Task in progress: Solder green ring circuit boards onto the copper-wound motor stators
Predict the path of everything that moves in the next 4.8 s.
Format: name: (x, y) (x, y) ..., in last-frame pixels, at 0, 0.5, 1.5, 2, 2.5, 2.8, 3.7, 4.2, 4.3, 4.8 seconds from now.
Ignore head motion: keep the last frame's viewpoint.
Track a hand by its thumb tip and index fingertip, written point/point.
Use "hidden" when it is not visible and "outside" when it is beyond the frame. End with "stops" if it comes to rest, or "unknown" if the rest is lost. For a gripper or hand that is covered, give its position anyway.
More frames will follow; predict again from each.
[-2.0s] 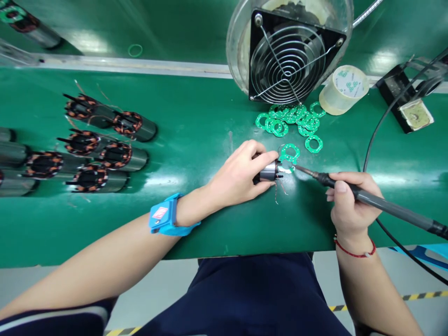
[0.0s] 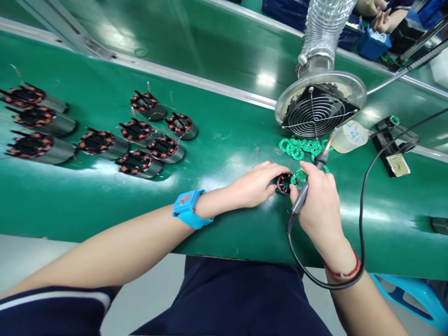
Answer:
grey soldering iron: (305, 191) (305, 198) (314, 196) (301, 200) (333, 212) (339, 221) (312, 197) (305, 209) (304, 211) (337, 220)
green ring circuit board: (295, 181) (292, 183) (291, 182) (286, 184) (286, 184) (286, 184) (294, 181) (283, 187) stops
left hand: (276, 185)/(291, 175) (280, 189)/(292, 178) (280, 195)/(284, 178) (281, 178)/(280, 180) (272, 177)/(271, 183) (272, 177)/(271, 182) (270, 181)/(272, 185) (280, 177)/(279, 181) (276, 177)/(276, 181) (271, 176)/(272, 180)
right hand: (294, 186)/(296, 163) (287, 193)/(298, 173) (295, 194)/(302, 169) (279, 194)/(289, 170) (310, 198)/(315, 178) (317, 212)/(308, 199) (291, 192)/(302, 166) (288, 195)/(287, 174) (289, 194)/(284, 176) (313, 213)/(309, 197)

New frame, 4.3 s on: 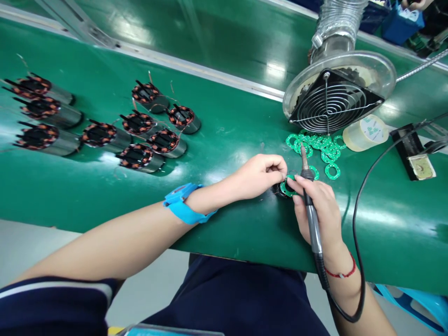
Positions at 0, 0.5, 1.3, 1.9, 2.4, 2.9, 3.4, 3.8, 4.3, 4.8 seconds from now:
grey soldering iron: (311, 217) (350, 231) (311, 199) (311, 213) (352, 230) (336, 210) (319, 205) (312, 213) (310, 205) (309, 207)
left hand: (281, 176)/(282, 180) (276, 174)/(277, 179) (279, 180)/(281, 178) (287, 177)/(284, 182) (275, 173)/(275, 176) (278, 173)/(277, 175) (288, 198)/(295, 174) (290, 198)/(302, 182) (278, 184)/(294, 175) (279, 174)/(283, 180)
right hand: (295, 196)/(291, 176) (322, 219)/(318, 201) (289, 196)/(300, 167) (292, 197)/(291, 176) (324, 215)/(319, 195) (315, 196)/(327, 174) (295, 194)/(310, 173) (288, 203)/(307, 179) (288, 196)/(304, 175) (287, 196)/(304, 174)

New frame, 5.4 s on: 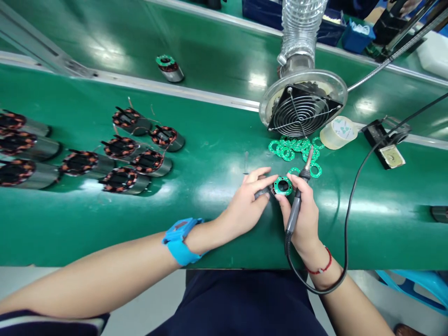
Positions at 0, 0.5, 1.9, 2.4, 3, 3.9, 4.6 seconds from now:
grey soldering iron: (297, 203) (322, 206) (293, 196) (319, 211) (338, 216) (335, 217) (319, 214)
copper-wound motor stator: (280, 188) (260, 164) (231, 114) stops
copper-wound motor stator: (167, 139) (167, 139) (268, 189) (255, 187) (266, 187) stops
green ring circuit board: (283, 186) (262, 160) (230, 109) stops
left hand: (266, 192)/(279, 179) (267, 172)/(266, 154) (266, 198)/(273, 182) (256, 194)/(270, 179) (271, 197)/(278, 181) (266, 190)/(275, 177) (266, 189)/(277, 176)
right hand: (278, 195)/(288, 174) (303, 194)/(313, 176) (288, 193)/(280, 175) (301, 195)/(301, 176) (309, 203)/(307, 197) (306, 203)/(304, 197) (302, 201)/(299, 184)

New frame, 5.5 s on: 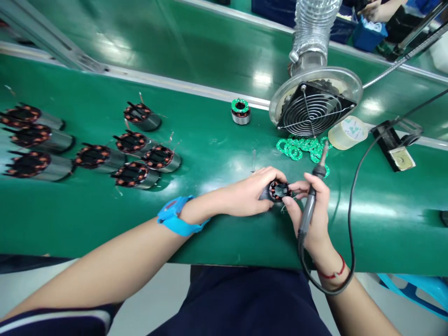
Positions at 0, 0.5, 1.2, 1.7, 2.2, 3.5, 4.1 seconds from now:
grey soldering iron: (310, 203) (314, 207) (309, 201) (316, 213) (322, 213) (345, 222) (311, 206)
copper-wound motor stator: (276, 190) (281, 193) (293, 192) (297, 199) (298, 194) (284, 190) (285, 190)
green ring circuit board: (295, 193) (299, 201) (299, 191) (299, 198) (300, 192) (287, 188) (288, 188)
left hand: (273, 202)/(287, 186) (264, 184)/(278, 175) (287, 196)/(294, 187) (300, 206)/(305, 194) (300, 200)/(310, 181) (275, 177)/(274, 181) (274, 180)/(272, 184)
right hand: (285, 198)/(303, 175) (289, 207)/(300, 182) (289, 195)/(297, 172) (305, 207)/(309, 184) (305, 204)/(314, 189) (320, 213)/(315, 197) (295, 199)/(295, 176)

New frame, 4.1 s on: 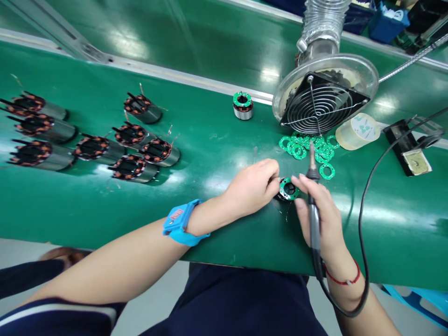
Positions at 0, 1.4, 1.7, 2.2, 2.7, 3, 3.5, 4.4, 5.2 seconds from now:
grey soldering iron: (314, 210) (328, 223) (354, 232) (327, 214) (318, 206) (311, 214) (350, 233) (321, 203) (345, 210)
copper-wound motor stator: (286, 191) (287, 193) (285, 194) (285, 193) (293, 189) (288, 194) (287, 193) (286, 191) (295, 194)
green ring circuit board: (289, 189) (290, 191) (289, 192) (288, 191) (298, 188) (291, 192) (291, 191) (290, 191) (297, 195)
left hand: (275, 179)/(273, 184) (278, 183)/(277, 189) (274, 183)/(274, 188) (274, 183)/(273, 188) (273, 184)/(274, 189) (287, 186)/(286, 190) (274, 183)/(275, 186) (284, 204)/(288, 178) (293, 204)/(305, 181)
right hand: (297, 202)/(297, 177) (306, 206)/(313, 183) (335, 225)/(322, 205) (307, 205)/(318, 179) (293, 199)/(309, 171) (289, 205)/(296, 179) (322, 218)/(324, 196) (300, 193)/(309, 170) (317, 196)/(338, 177)

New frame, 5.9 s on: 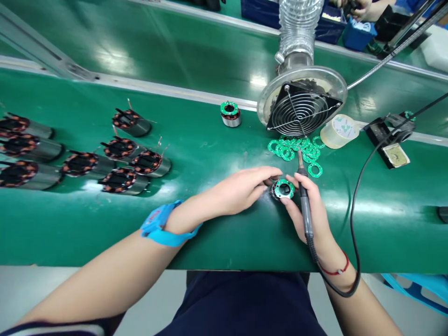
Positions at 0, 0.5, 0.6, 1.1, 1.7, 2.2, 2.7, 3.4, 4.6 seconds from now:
grey soldering iron: (305, 201) (303, 204) (300, 206) (310, 202) (313, 201) (307, 205) (317, 201) (325, 206) (318, 168)
copper-wound motor stator: (230, 114) (230, 114) (230, 114) (230, 114) (230, 114) (230, 114) (230, 114) (232, 111) (212, 53)
copper-wound motor stator: (281, 189) (280, 194) (278, 195) (289, 189) (292, 188) (290, 188) (298, 185) (248, 128) (228, 69)
green ring circuit board: (229, 108) (229, 108) (229, 108) (229, 108) (229, 108) (229, 108) (229, 108) (231, 105) (210, 44)
green ring circuit board: (283, 189) (283, 193) (281, 193) (292, 187) (294, 186) (292, 185) (301, 181) (248, 122) (226, 60)
left hand: (267, 188)/(284, 180) (270, 181)/(271, 189) (269, 184)/(268, 191) (275, 193)/(286, 183) (279, 189)/(277, 187) (279, 182)/(277, 194) (288, 212)/(293, 180) (244, 143)/(244, 121) (268, 178)/(274, 161)
right hand: (282, 198)/(291, 175) (283, 201)/(288, 179) (281, 203)/(284, 180) (289, 195)/(296, 176) (291, 194)/(304, 175) (288, 194)/(296, 176) (296, 188)/(309, 174) (310, 192)/(313, 175) (306, 164)/(315, 148)

